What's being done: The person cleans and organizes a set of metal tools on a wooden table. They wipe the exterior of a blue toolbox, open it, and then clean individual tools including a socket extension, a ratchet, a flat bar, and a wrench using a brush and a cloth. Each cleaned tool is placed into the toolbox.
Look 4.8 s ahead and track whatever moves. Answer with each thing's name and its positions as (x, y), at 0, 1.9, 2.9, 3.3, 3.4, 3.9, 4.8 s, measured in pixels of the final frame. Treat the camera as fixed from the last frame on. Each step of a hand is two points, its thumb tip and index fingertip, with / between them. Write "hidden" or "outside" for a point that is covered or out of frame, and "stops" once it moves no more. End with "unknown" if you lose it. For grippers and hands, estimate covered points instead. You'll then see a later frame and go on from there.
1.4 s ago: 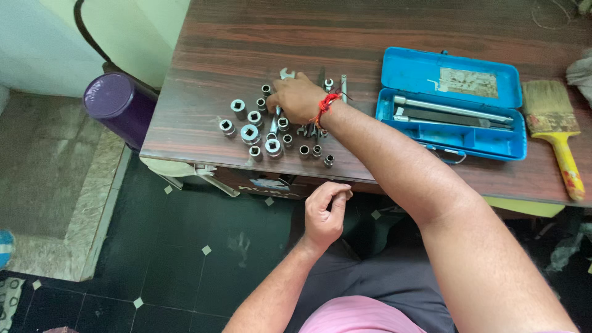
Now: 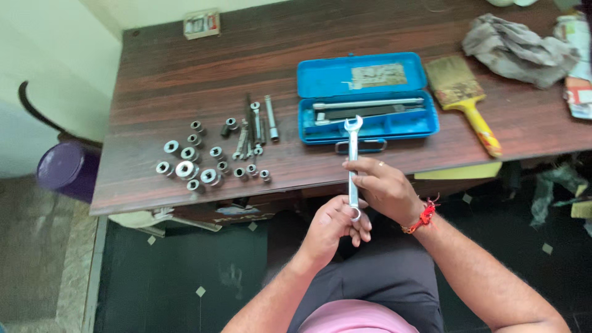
large silver combination wrench: (353, 168) (411, 153) (407, 206) (427, 199) (422, 195) (390, 191) (337, 194)
pale lilac-grey cloth: (518, 51) (441, 161) (429, 167) (467, 135) (451, 138) (403, 181) (369, 223)
left hand: (349, 208)/(362, 206) (409, 208)/(408, 204) (403, 240)/(406, 239) (407, 250)/(409, 248) (405, 246)/(406, 244) (375, 242)/(373, 242) (316, 163)/(320, 165)
right hand: (356, 183)/(355, 176) (440, 185)/(430, 164) (411, 178)/(410, 164) (462, 139)/(463, 128) (437, 146)/(433, 142) (378, 198)/(375, 193) (366, 230)/(353, 213)

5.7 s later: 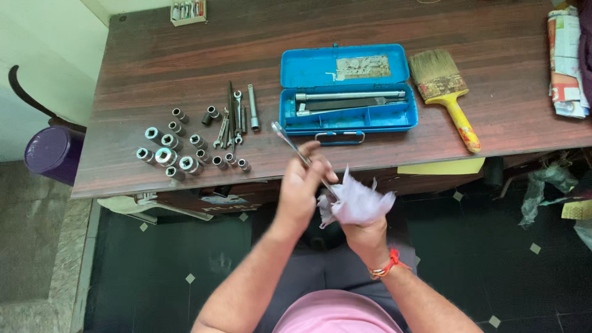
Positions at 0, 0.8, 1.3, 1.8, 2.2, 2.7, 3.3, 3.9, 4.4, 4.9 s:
large silver combination wrench: (305, 161) (337, 181) (330, 173) (326, 177) (336, 206) (345, 205) (312, 181) (302, 161) (321, 148) (341, 129)
pale lilac-grey cloth: (357, 202) (323, 153) (305, 164) (339, 170) (339, 181) (355, 190) (330, 210) (540, 84) (516, 76) (516, 76)
left hand: (314, 159)/(316, 144) (337, 200)/(340, 186) (335, 191)/(343, 182) (330, 189)/(331, 179) (334, 206)/(332, 202) (344, 171)/(338, 181) (299, 152)/(301, 161) (256, 143)/(262, 148) (278, 145)/(285, 149) (299, 135)/(308, 137)
right hand: (335, 212)/(339, 199) (346, 167)/(346, 148) (341, 171)/(335, 154) (347, 173)/(340, 163) (334, 190)/(332, 178) (349, 199)/(339, 177) (332, 217)/(327, 198) (557, 101)/(564, 86) (433, 105)/(442, 78) (371, 132)/(358, 121)

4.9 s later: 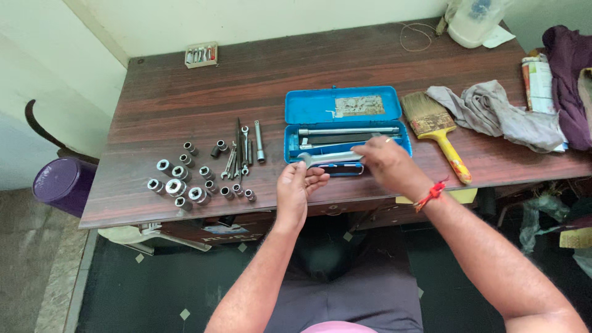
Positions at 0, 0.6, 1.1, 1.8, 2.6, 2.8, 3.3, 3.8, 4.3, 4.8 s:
large silver combination wrench: (339, 157) (341, 133) (345, 134) (348, 134) (347, 133) stops
left hand: (299, 162)/(308, 165) (306, 174)/(311, 173) (307, 174)/(312, 173) (308, 174)/(312, 173) (310, 174)/(314, 173) (310, 174)/(314, 173) (310, 173)/(314, 173) (310, 174)/(314, 174) (313, 183)/(316, 180) (285, 199)/(288, 196)
right hand: (367, 160)/(355, 150) (366, 133)/(358, 126) (371, 128)/(367, 127) (387, 126)/(384, 124) (364, 131)/(361, 128) (361, 129)/(361, 131) (384, 122)/(378, 120) (384, 125)/(376, 126) (330, 148)/(328, 143) (258, 154)/(258, 149)

